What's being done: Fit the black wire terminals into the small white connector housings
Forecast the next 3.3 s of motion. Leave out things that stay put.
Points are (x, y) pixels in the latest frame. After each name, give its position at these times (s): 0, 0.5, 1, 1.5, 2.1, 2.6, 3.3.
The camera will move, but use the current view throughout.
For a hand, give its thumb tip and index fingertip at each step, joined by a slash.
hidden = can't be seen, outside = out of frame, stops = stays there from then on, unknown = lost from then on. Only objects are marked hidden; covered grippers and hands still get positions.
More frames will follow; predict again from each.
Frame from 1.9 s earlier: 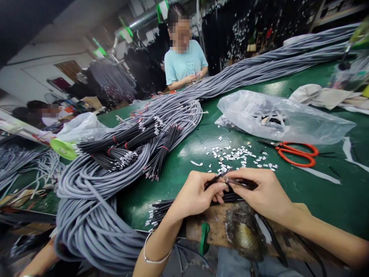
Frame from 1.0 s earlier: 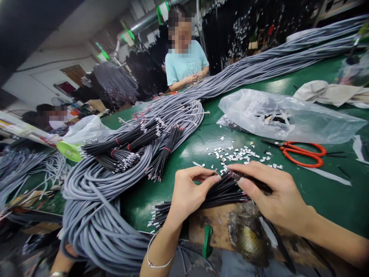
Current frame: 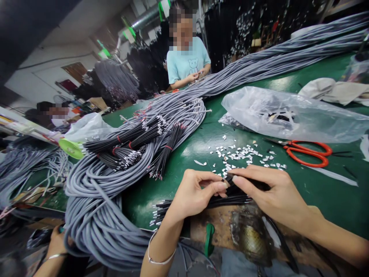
small dark metal snips: (247, 182) (253, 185) (250, 190) (262, 161) (253, 163) (252, 168) (243, 175)
large bundle of short black wires: (197, 203) (197, 203) (197, 203) (197, 203) (198, 206) (67, 217) (209, 195)
left hand: (228, 183)/(231, 191) (233, 187)/(234, 188) (238, 188)/(233, 201) (225, 207)/(223, 168) (184, 211)/(190, 198) (85, 192)/(96, 181) (170, 219)/(171, 217)
right hand: (235, 179)/(227, 176) (238, 182)/(228, 179) (240, 185)/(231, 187) (259, 159)/(249, 154) (259, 165)/(244, 156) (253, 167)/(241, 162) (248, 174)/(239, 173)

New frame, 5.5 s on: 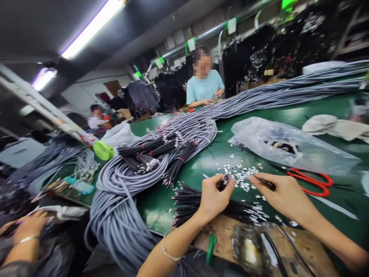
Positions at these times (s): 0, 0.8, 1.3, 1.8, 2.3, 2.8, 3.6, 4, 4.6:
small dark metal snips: hidden (260, 185) (256, 192) (255, 194) (261, 196) (256, 199) (258, 186) (256, 194) (257, 193)
left hand: (235, 181)/(232, 192) (239, 189)/(236, 197) (236, 186)/(229, 192) (237, 186)/(229, 190) (244, 192)/(236, 205) (246, 194)/(234, 194) (232, 183)/(227, 190) (236, 187)/(229, 196) (237, 186)/(229, 195)

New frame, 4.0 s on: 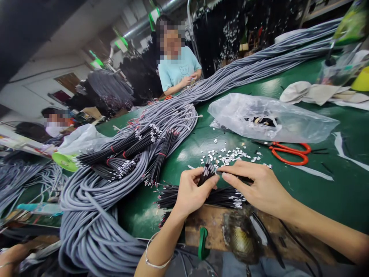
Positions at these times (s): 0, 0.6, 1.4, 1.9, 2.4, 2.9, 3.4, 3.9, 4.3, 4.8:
small dark metal snips: (241, 179) (241, 178) hidden hidden hidden (241, 180) (236, 178) (230, 188) (232, 183) (223, 191)
small handful of black wires: (206, 174) (205, 173) (206, 178) (206, 179) (207, 180) (208, 181) (210, 182) (209, 179) (201, 171) (196, 175)
left hand: (219, 176)/(214, 186) (220, 175)/(213, 186) (219, 176)/(209, 188) (218, 176)/(207, 189) (219, 176)/(209, 189) (225, 180)/(221, 193) (225, 182)/(223, 189) (225, 179)/(215, 185) (216, 168)/(217, 175) (201, 159)/(205, 166)
right hand: (225, 174)/(217, 169) (228, 172)/(221, 168) (235, 178)/(226, 167) (235, 180)/(225, 170) (234, 181)/(224, 171) (230, 177)/(223, 177) (237, 181)/(227, 179) (232, 181)/(230, 181) (233, 178)/(221, 173) (223, 194)/(221, 182)

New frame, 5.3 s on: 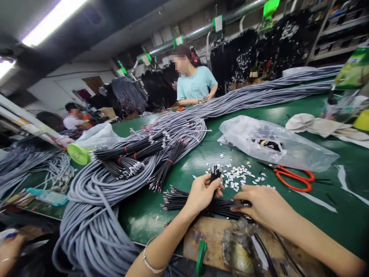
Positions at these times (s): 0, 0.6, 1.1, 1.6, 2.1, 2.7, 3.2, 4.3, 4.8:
small dark metal snips: (241, 205) (252, 191) (250, 192) (250, 192) (241, 210) (245, 215) (244, 204) (244, 200) (248, 195)
small handful of black wires: (214, 178) (214, 185) (212, 185) (214, 187) (221, 197) (222, 198) (209, 180) (214, 185) (216, 190)
left hand: (227, 178)/(222, 184) (227, 183)/(225, 192) (229, 186)/(225, 187) (230, 188)/(227, 197) (232, 200)/(229, 203) (235, 202)/(228, 207) (226, 183)/(223, 185) (225, 187)/(220, 192) (231, 194)/(215, 197)
right hand: (237, 201)/(235, 203) (238, 187)/(228, 178) (235, 185)/(227, 180) (245, 185)/(236, 177) (248, 199)/(244, 201) (261, 204)/(247, 205) (248, 199)/(239, 201) (243, 197)/(231, 199) (236, 190)/(227, 186)

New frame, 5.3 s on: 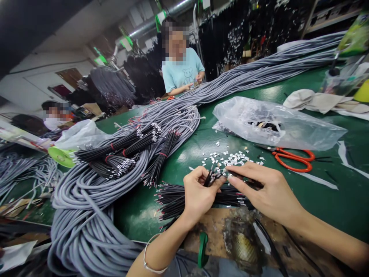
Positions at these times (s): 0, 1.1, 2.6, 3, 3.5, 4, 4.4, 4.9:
small dark metal snips: (247, 181) (242, 188) (249, 181) (246, 184) (246, 178) (247, 182) (250, 176) (238, 199)
small handful of black wires: (210, 178) (213, 183) (212, 175) (210, 175) (206, 173) (209, 177) (209, 174) (218, 182)
left hand: (226, 177)/(211, 185) (230, 183)/(226, 195) (225, 175)/(221, 184) (223, 173)/(217, 187) (220, 171)/(217, 175) (227, 177)/(217, 182) (227, 174)/(223, 185) (230, 184)/(223, 189)
right hand: (232, 176)/(226, 167) (250, 185)/(233, 180) (239, 178)/(224, 169) (238, 182)/(224, 168) (234, 178)/(229, 159) (233, 177)/(225, 173) (234, 174)/(232, 169) (243, 185)/(240, 187)

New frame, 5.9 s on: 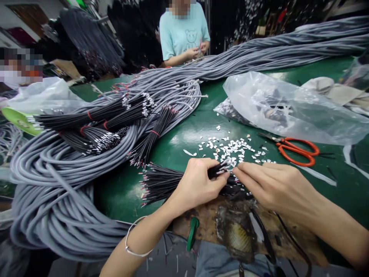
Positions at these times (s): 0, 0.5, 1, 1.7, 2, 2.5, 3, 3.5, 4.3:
small dark metal snips: (251, 182) (249, 183) (254, 166) (253, 176) (251, 167) (256, 170) (256, 170) (254, 170) hidden
small handful of black wires: (216, 171) (216, 170) (204, 156) (209, 162) (209, 163) stops
left hand: (226, 172)/(216, 183) (231, 178)/(226, 180) (219, 158)/(215, 165) (225, 165)/(214, 175) (228, 161)/(220, 177) (226, 161)/(220, 174) (227, 164)/(215, 180) (227, 164)/(217, 176) (227, 165)/(219, 176)
right hand: (250, 175)/(240, 177) (242, 176)/(236, 176) (242, 164)/(235, 159) (243, 172)/(227, 157) (236, 166)/(230, 148) (239, 163)/(236, 147) (242, 165)/(241, 150) (243, 165)/(242, 149) (241, 166)/(238, 152)

